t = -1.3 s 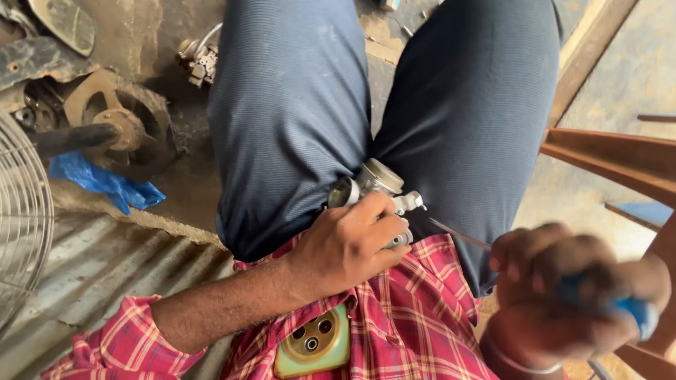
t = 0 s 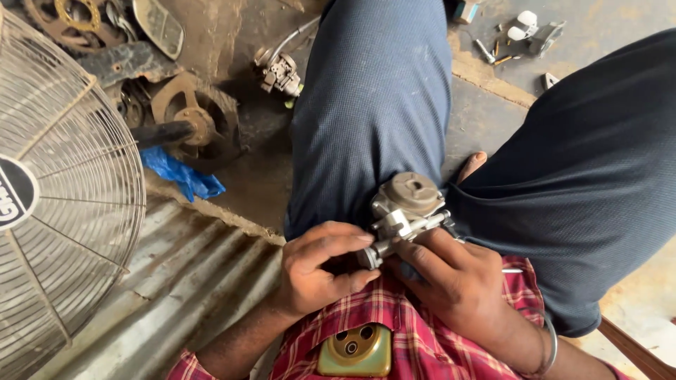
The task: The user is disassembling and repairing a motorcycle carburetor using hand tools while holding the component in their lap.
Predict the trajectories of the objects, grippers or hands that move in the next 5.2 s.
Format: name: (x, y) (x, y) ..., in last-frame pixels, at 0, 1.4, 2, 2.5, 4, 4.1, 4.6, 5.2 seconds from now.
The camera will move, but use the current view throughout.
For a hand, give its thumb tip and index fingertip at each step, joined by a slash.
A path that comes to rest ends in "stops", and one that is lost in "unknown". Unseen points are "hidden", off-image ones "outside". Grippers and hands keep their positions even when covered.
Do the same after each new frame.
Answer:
silver carburetor body: (409, 214) (447, 197) (447, 201) (473, 203) (435, 196) (434, 198) (419, 200) (478, 217)
blue-handled screwdriver: (511, 271) (488, 225) (484, 236) (452, 258) hidden (472, 101) (499, 160) (567, 308)
small round metal valve cover: (369, 256) hidden hidden hidden hidden hidden (424, 151) (505, 163)
left hand: (376, 277)/(365, 239) (424, 247)/(430, 223) (420, 254)/(424, 229) (496, 199)/(498, 176) (455, 203)/(445, 181) (457, 200)/(444, 182) (441, 154)/(436, 137) (529, 172)/(529, 157)
right hand: (393, 271)/(400, 245) (475, 242)/(477, 222) (468, 251)/(473, 234) (457, 282)/(458, 247) (424, 119)/(411, 98) (415, 125)/(399, 104) (511, 102)/(519, 91) (539, 283)/(555, 268)

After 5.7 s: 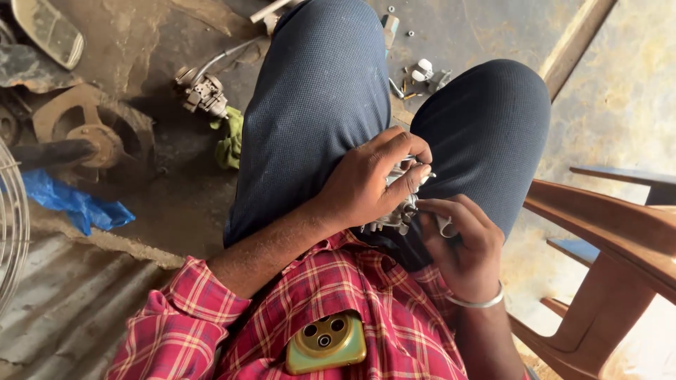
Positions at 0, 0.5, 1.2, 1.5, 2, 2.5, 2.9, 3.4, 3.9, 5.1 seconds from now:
silver carburetor body: (402, 201) (397, 194) (378, 213) (380, 210) (375, 211) (371, 206) (368, 214) (368, 219) (378, 214) (396, 219)
blue-handled screwdriver: (501, 270) (486, 247) (468, 246) (468, 243) (464, 243) (461, 240) (498, 251) (495, 250) (503, 256) (499, 263)
small metal coil spring: (449, 228) (417, 236) (384, 288) (387, 285) (395, 291) (406, 269) (428, 247) (429, 258) (434, 253) (437, 269)
small round metal valve cover: (406, 165) (389, 164) (305, 209) (311, 209) hidden hidden hidden (311, 246) hidden hidden
left hand: (428, 169)/(424, 158) (406, 167)/(405, 155) (343, 217)/(326, 198) (349, 219)/(332, 201) (368, 279)/(352, 246) (361, 261)/(349, 253) (359, 252)/(345, 238) (342, 238)/(336, 256) (380, 241)/(364, 238) (386, 261)/(394, 177)
right hand: (422, 219)/(424, 203) (397, 213)/(409, 212) (363, 257)/(367, 249) (363, 252)/(370, 246) (370, 272)/(373, 248) (366, 262)/(382, 245) (409, 249)/(413, 195) (405, 246)/(415, 212) (415, 247)/(419, 206) (409, 251)/(417, 223)

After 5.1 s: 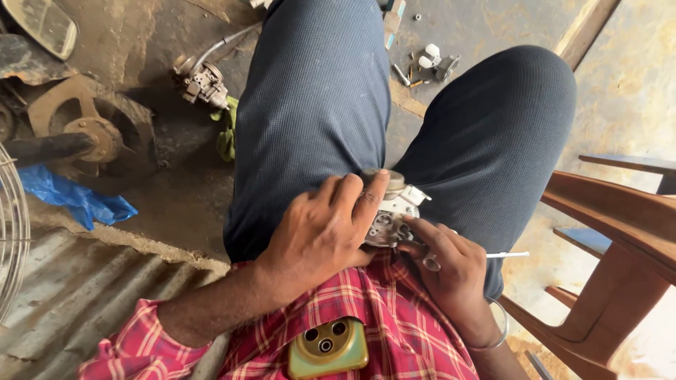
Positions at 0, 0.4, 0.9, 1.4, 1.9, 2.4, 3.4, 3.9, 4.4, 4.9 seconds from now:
silver carburetor body: (389, 211) (403, 188) (405, 189) (385, 210) (403, 214) (411, 210) (402, 209) (395, 207) (399, 209) (394, 195)
blue-handled screwdriver: (494, 255) (515, 257) (504, 258) (488, 253) (514, 255) (484, 256) hidden hidden hidden hidden
small metal coil spring: (431, 262) (460, 249) (423, 245) (438, 266) (453, 287) (491, 246) (469, 212) (446, 229) (443, 228) (429, 229)
small round metal valve cover: hidden (364, 196) (352, 191) (341, 185) (395, 159) (402, 158) (393, 173) (388, 181) (359, 191) (378, 231)
left hand: (379, 254)/(386, 168) (366, 219)/(385, 172) (381, 208)/(394, 176) (355, 195)/(359, 186) (413, 158)/(406, 154) (414, 153)/(419, 144) (392, 200)/(415, 188) (381, 175)/(397, 168) (395, 205)/(387, 189) (417, 247)/(414, 226)
right hand: (403, 243)/(411, 215) (432, 235)/(436, 201) (408, 222)/(414, 202) (391, 271)/(385, 240) (416, 265)/(419, 251) (449, 252)/(474, 234) (457, 225)/(472, 180) (437, 244)/(447, 218) (434, 247)/(446, 221) (425, 249)/(447, 218)

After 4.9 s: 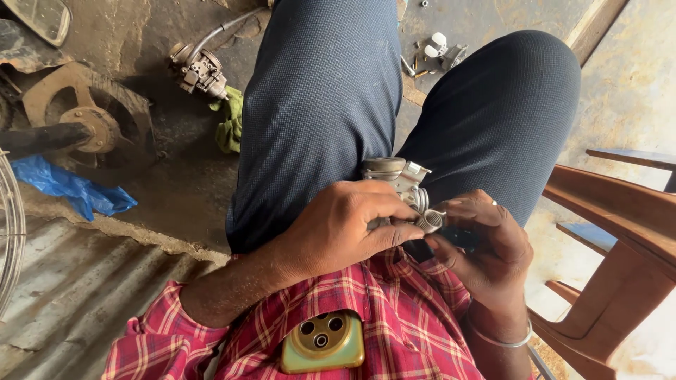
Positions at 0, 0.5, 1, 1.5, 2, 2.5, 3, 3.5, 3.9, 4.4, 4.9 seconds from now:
silver carburetor body: (395, 186) (395, 188) (400, 179) (400, 176) (412, 182) (399, 174) (392, 178) (394, 184) (396, 182) stops
blue-handled screwdriver: hidden (454, 243) (449, 239) (468, 234) (533, 248) (516, 240) stops
small metal coil spring: (430, 221) (426, 229) (417, 216) (418, 207) (421, 205) (417, 209) (414, 212) (411, 211) (412, 213) stops
small round metal valve cover: (378, 223) (382, 223) hidden hidden hidden hidden hidden (373, 200) (394, 212) (393, 209) (384, 208)
left hand: (418, 239)/(415, 218) (423, 227)/(402, 232) (405, 225)/(421, 187) (415, 225)/(418, 197) (424, 225)/(419, 190) (412, 220)/(416, 203) (402, 212)/(415, 199) (371, 215)/(392, 177) (386, 233)/(397, 196) (393, 231)/(389, 198) (369, 204)/(372, 184)
right hand: (426, 241)/(449, 210) (415, 245)/(434, 208) (416, 227)/(424, 200) (434, 220)/(445, 193) (437, 222)/(438, 205) (410, 226)/(426, 191) (410, 226)/(419, 191) (405, 224)/(417, 201) (404, 226)/(421, 203) stops

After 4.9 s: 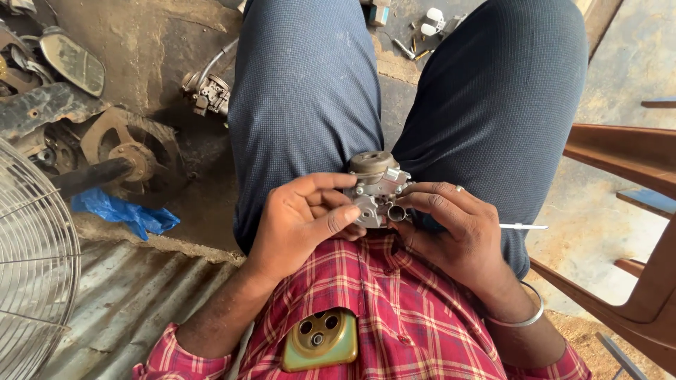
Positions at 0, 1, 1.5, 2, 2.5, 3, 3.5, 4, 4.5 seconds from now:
silver carburetor body: (378, 183) (379, 192) (376, 190) (375, 191) (377, 182) (372, 196) stops
blue-handled screwdriver: (507, 226) (505, 219) (502, 221) (497, 221) (505, 216) (489, 221) (483, 220) (488, 220) (492, 215)
small metal coil spring: (397, 213) (397, 220) (392, 218) (388, 215) (383, 212) (387, 225) (385, 228) (389, 224) (390, 221)
small round metal valve cover: (365, 211) (367, 229) (383, 225) (380, 228) (375, 226) (379, 242) (377, 254) (373, 238) (367, 232)
left hand: (348, 210)/(351, 189) (352, 237)/(360, 235) (368, 237)/(372, 228) (369, 234)/(381, 230) (365, 229)/(375, 226) (363, 248)/(363, 232) (357, 240)/(361, 232) (357, 248)/(355, 236) (356, 240)/(353, 233)
right hand: (393, 225)/(403, 200) (396, 227)/(405, 205) (394, 233)/(405, 211) (390, 235)/(400, 212) (392, 229)/(400, 208) (386, 240)/(393, 223) stops

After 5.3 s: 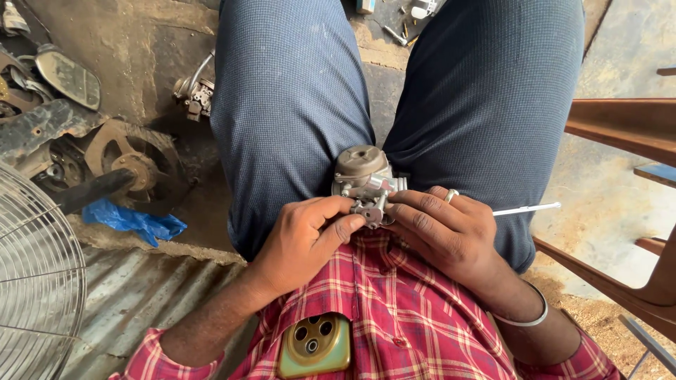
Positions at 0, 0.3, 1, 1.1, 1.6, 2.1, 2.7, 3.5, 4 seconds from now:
left hand: (358, 217)/(359, 213) (355, 214)/(348, 198) (358, 212)/(360, 194) (355, 214)/(363, 194) (375, 237)/(368, 195) (371, 227)/(368, 193) (360, 226)/(365, 192) (348, 222)/(359, 201) (372, 230)/(383, 215)

